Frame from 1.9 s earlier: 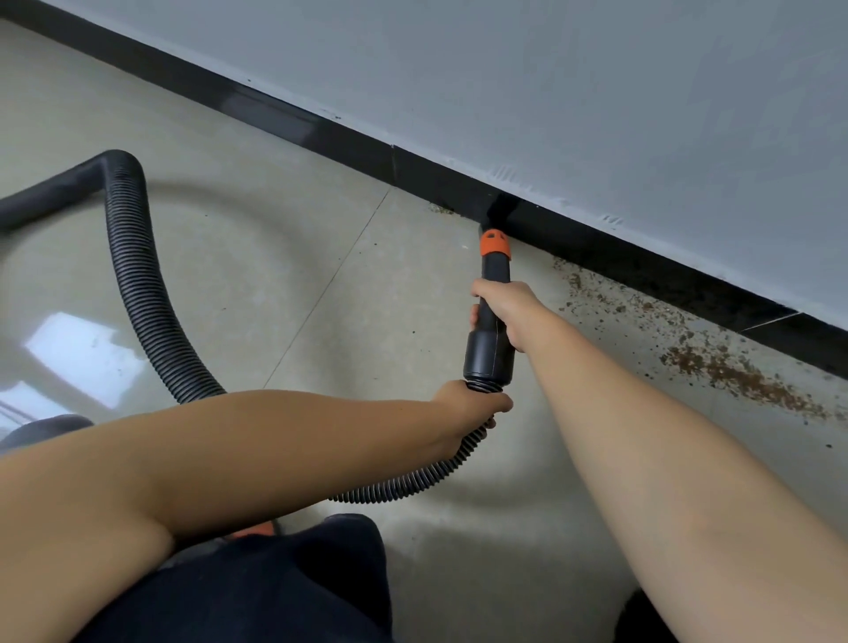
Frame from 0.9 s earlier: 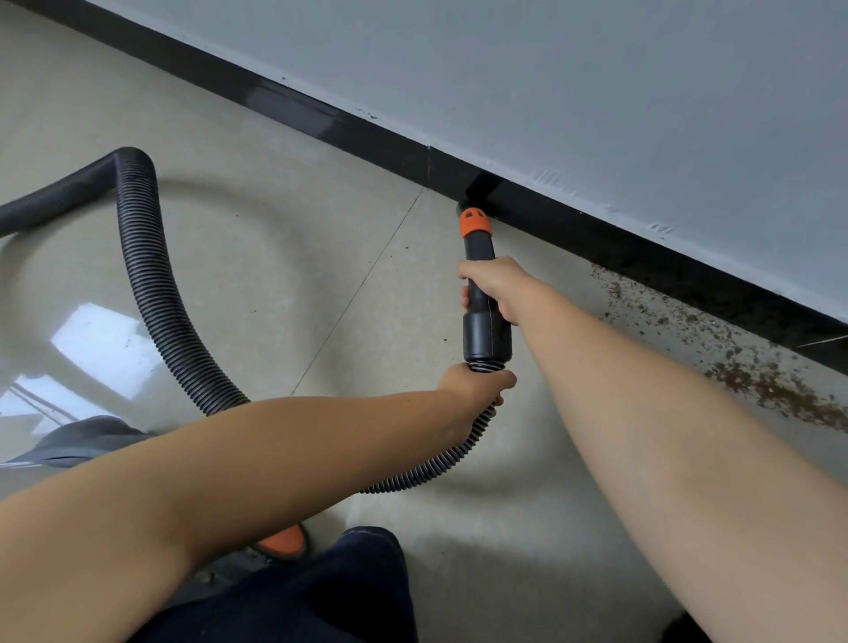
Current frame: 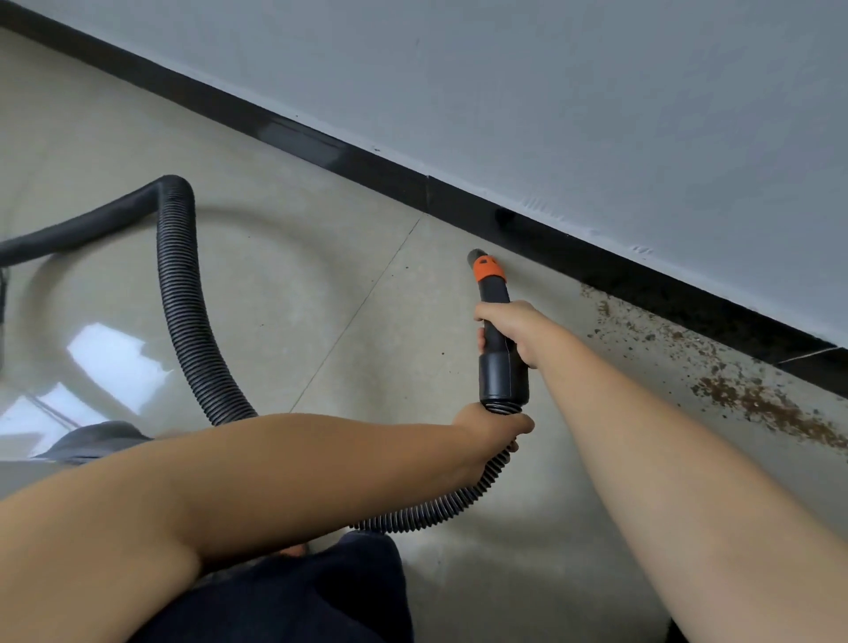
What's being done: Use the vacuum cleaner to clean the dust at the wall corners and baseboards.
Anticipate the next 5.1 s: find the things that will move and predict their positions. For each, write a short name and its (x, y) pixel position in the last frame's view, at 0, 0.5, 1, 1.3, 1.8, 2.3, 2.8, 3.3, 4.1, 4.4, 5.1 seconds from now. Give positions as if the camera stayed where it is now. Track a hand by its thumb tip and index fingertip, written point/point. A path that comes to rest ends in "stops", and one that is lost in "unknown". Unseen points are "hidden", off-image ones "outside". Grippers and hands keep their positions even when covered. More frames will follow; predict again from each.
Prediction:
black vacuum hose with orange-collared nozzle: (501, 342) (481, 379) (597, 519) (665, 605) (634, 532) (737, 580) (628, 501) (705, 557) (625, 477) (672, 497) (650, 479)
right hand: (473, 322)/(481, 320) (448, 368)/(455, 364) (576, 492)/(583, 487) (639, 563)/(651, 564) (611, 501)/(622, 497) (707, 536)/(718, 535) (604, 477)/(615, 472) (678, 519)/(694, 519) (600, 450)/(607, 446) (645, 464)/(657, 464) (625, 452)/(636, 449)

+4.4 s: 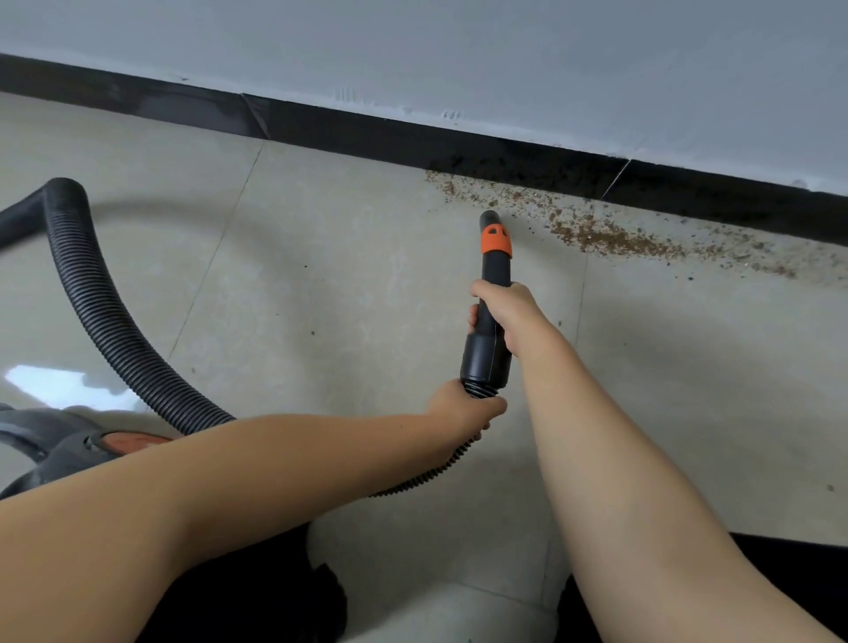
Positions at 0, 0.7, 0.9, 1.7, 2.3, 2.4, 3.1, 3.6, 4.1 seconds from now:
black vacuum hose with orange-collared nozzle: (490, 316) (473, 308) (442, 300) (554, 324) (486, 291) (469, 287) (525, 294) (513, 283) (427, 266)
left hand: (499, 404)/(495, 396) (485, 397)/(479, 389) (460, 384)/(455, 379) (553, 415)/(548, 407) (497, 377)/(492, 372) (484, 373)/(477, 368) (532, 384)/(527, 378) (524, 371)/(517, 364) (447, 347)/(441, 345)
right hand: (469, 298)/(479, 295) (454, 293)/(463, 289) (422, 287)/(430, 281) (534, 305)/(547, 304) (468, 276)/(475, 272) (450, 273)/(457, 269) (506, 279)/(513, 277) (493, 267)/(501, 265) (409, 253)/(415, 249)

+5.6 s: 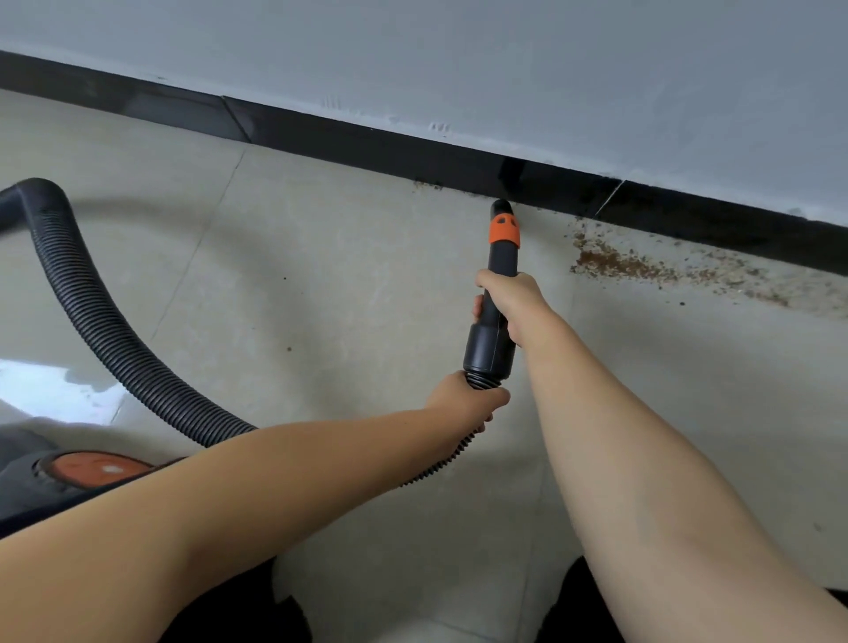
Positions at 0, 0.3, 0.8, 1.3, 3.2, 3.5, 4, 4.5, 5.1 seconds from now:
black vacuum hose with orange-collared nozzle: (494, 305) (554, 315) (477, 287) (424, 270) (649, 420) (714, 439) (661, 439) (664, 422) (693, 406)
left hand: (504, 397)/(498, 389) (558, 407)/(553, 399) (493, 375)/(487, 372) (454, 350)/(447, 350) (661, 536)/(652, 532) (710, 554)/(701, 555) (689, 564)/(672, 547) (679, 542)/(666, 524) (713, 523)/(705, 510)
right hand: (476, 288)/(486, 285) (535, 296)/(544, 295) (455, 274)/(463, 270) (401, 257)/(407, 253) (621, 394)/(629, 391) (681, 410)/(693, 411) (629, 409)/(635, 407) (635, 395)/(642, 392) (660, 381)/(668, 379)

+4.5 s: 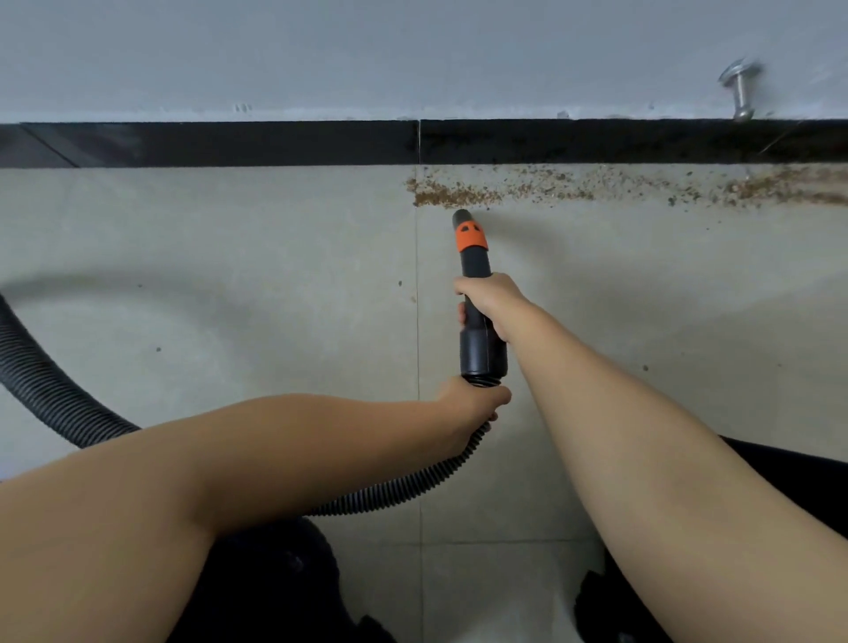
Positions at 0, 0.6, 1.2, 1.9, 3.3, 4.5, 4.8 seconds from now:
black vacuum hose with orange-collared nozzle: (480, 309) (500, 289) (438, 276) (485, 268) (447, 252) (470, 228) (443, 232)
left hand: (506, 400)/(498, 390) (529, 377)/(523, 368) (460, 363)/(452, 358) (506, 355)/(496, 350) (468, 333)/(460, 328) (483, 308)/(474, 306) (460, 310)/(451, 307)
right hand: (456, 295)/(463, 292) (476, 279)/(483, 275) (418, 265)/(425, 262) (463, 257)/(471, 255) (426, 240)/(434, 239) (455, 220)/(462, 219) (425, 223)/(433, 221)

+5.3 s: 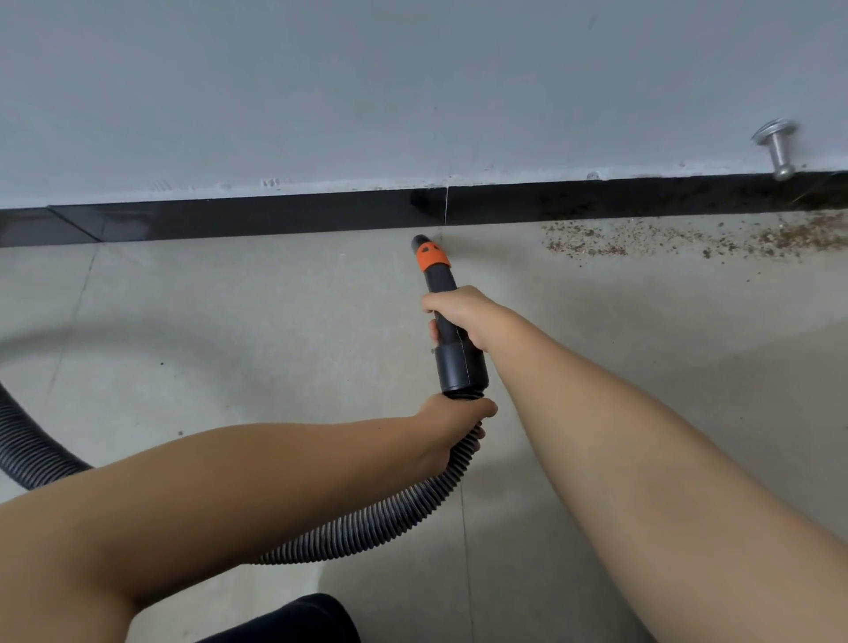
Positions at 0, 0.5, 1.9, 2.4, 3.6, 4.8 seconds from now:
black vacuum hose with orange-collared nozzle: (452, 323) (567, 355) (669, 335) (647, 327) (614, 319) (630, 309)
left hand: (494, 412)/(484, 410) (607, 460)/(589, 458) (715, 429)/(707, 426) (685, 421)/(675, 416) (668, 400)/(651, 398) (672, 393)/(665, 390)
right hand: (428, 315)/(434, 312) (536, 344)/(541, 341) (633, 324)/(639, 322) (615, 315)/(624, 313) (587, 310)/(592, 304) (601, 300)/(608, 295)

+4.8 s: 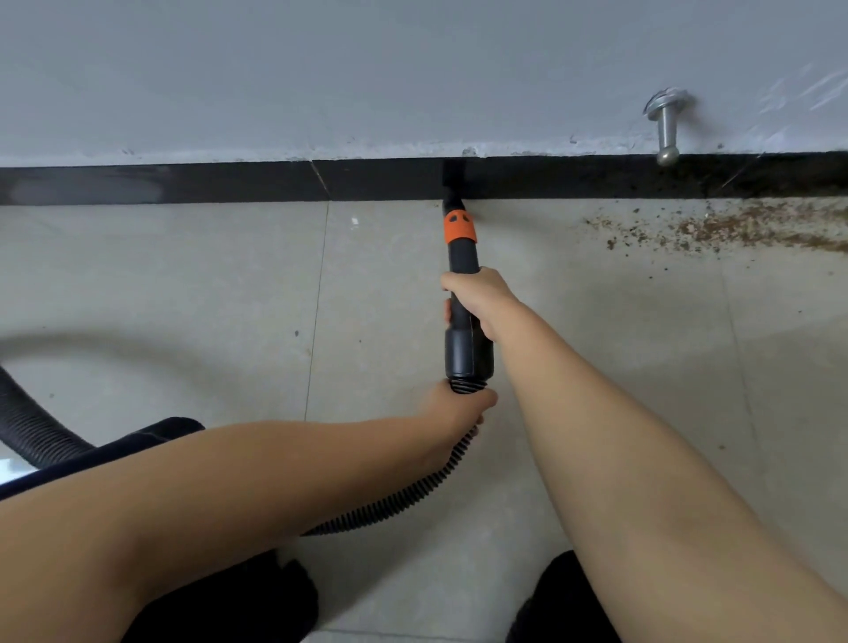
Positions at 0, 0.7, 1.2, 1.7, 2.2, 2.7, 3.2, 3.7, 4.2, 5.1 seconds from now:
black vacuum hose with orange-collared nozzle: (466, 305) (559, 327) (686, 375) (650, 350) (785, 348) (839, 329) (750, 323) (704, 302) (801, 333) outside
left hand: (494, 398)/(485, 395) (574, 438)/(563, 433) (660, 484)/(648, 473) (671, 464)/(661, 458) (796, 467)/(783, 458) outside/(833, 429) (788, 431)/(778, 426) (727, 403)/(705, 395) (821, 444)/(792, 432) outside
right hand: (444, 293)/(451, 288) (536, 310)/(545, 309) (653, 348)/(664, 352) (618, 330)/(629, 328) (745, 329)/(757, 328) (798, 307)/(802, 308) (712, 308)/(721, 307) (675, 285)/(684, 284) (771, 313)/(783, 312) outside

